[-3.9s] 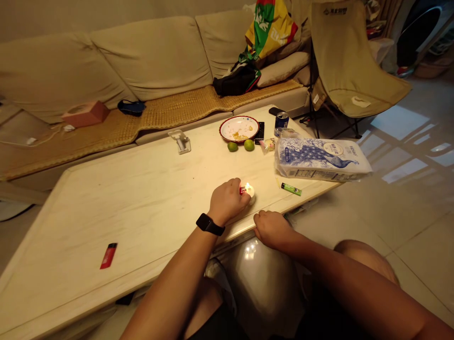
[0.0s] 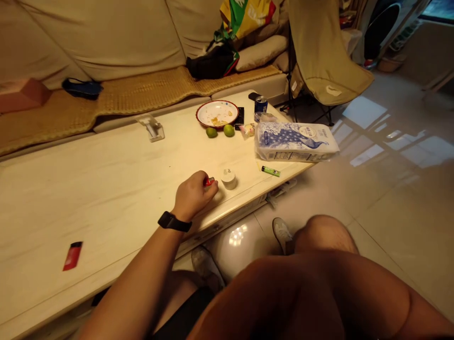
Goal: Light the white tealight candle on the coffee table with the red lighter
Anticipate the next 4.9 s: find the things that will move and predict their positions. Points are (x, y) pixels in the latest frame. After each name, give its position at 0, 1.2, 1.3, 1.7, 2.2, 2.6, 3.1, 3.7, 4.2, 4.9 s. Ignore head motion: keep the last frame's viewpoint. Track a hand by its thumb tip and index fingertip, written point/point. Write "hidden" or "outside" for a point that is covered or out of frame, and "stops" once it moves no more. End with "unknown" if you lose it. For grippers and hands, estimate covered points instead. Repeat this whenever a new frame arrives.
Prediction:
red lighter: (209, 182) (215, 178) (216, 176) (220, 174) (217, 174) (203, 178) (199, 178) (206, 174) (206, 172) (209, 174)
left hand: (215, 183)/(207, 184) (220, 179)/(214, 179) (220, 177)/(216, 178) (223, 176)/(220, 176) (224, 176)/(217, 176) (210, 179)/(203, 180) (207, 179)/(200, 180) (212, 175)/(208, 179) (213, 174)/(209, 170) (216, 174)/(209, 178)

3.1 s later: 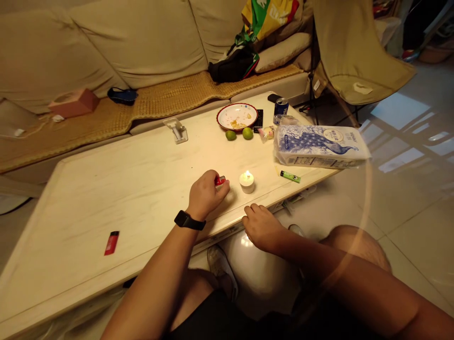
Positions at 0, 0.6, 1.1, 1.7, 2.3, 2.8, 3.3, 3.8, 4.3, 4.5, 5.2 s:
red lighter: (219, 180) (225, 177) (226, 175) (229, 177) (240, 177) (240, 177) (230, 178) (215, 183) stops
left hand: (226, 182)/(220, 183) (231, 178)/(227, 181) (233, 177)/(229, 173) (236, 178)/(229, 181) (242, 178)/(237, 181) (243, 179)/(238, 181) (237, 179)/(230, 182) (222, 183)/(215, 188) stops

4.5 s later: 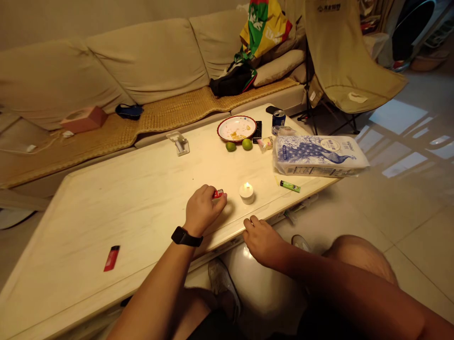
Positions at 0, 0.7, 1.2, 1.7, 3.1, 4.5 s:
red lighter: (217, 195) (218, 193) (236, 189) (240, 188) (213, 193) (240, 188)
left hand: (224, 195)/(217, 199) (224, 194)/(218, 199) (240, 190)/(234, 193) (241, 190)/(237, 192) (219, 193)/(212, 199) (241, 190)/(238, 192)

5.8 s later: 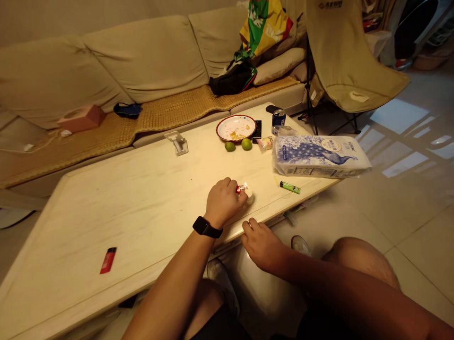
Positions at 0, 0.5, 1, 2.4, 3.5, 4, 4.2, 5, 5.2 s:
red lighter: (240, 188) (225, 191) (215, 193) (217, 194) (238, 188) (239, 189) (239, 189) (223, 191) (220, 191)
left hand: (242, 190)/(237, 193) (231, 192)/(224, 195) (221, 194)/(214, 199) (223, 195)/(216, 199) (241, 190)/(236, 193) (241, 191)/(236, 193) (241, 191)/(236, 194) (230, 192)/(222, 195) (227, 192)/(219, 196)

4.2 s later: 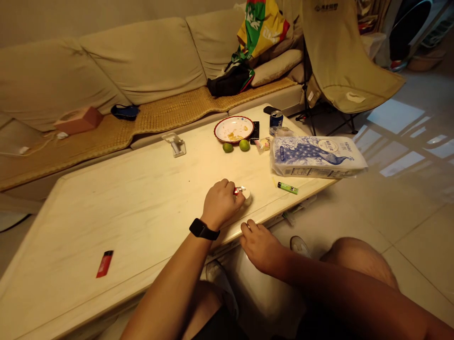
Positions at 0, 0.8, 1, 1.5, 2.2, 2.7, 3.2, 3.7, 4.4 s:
red lighter: (237, 190) (221, 193) stops
left hand: (239, 192)/(234, 195) (227, 193)/(220, 197) stops

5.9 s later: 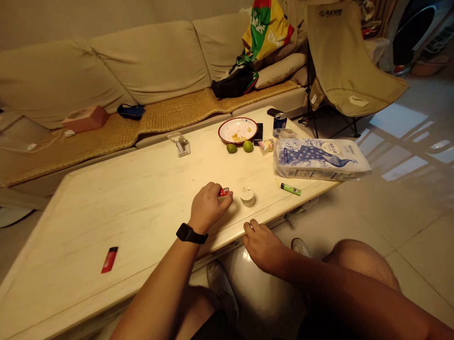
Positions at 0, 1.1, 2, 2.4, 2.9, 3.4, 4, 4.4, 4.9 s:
red lighter: (223, 192) (223, 192) (235, 191) (241, 190) (241, 190) (234, 190) (242, 190) stops
left hand: (229, 192)/(222, 197) (229, 193)/(222, 197) (239, 191)/(233, 194) (243, 192)/(239, 193) (243, 192)/(239, 194) (240, 192)/(233, 194) (243, 192)/(239, 194) stops

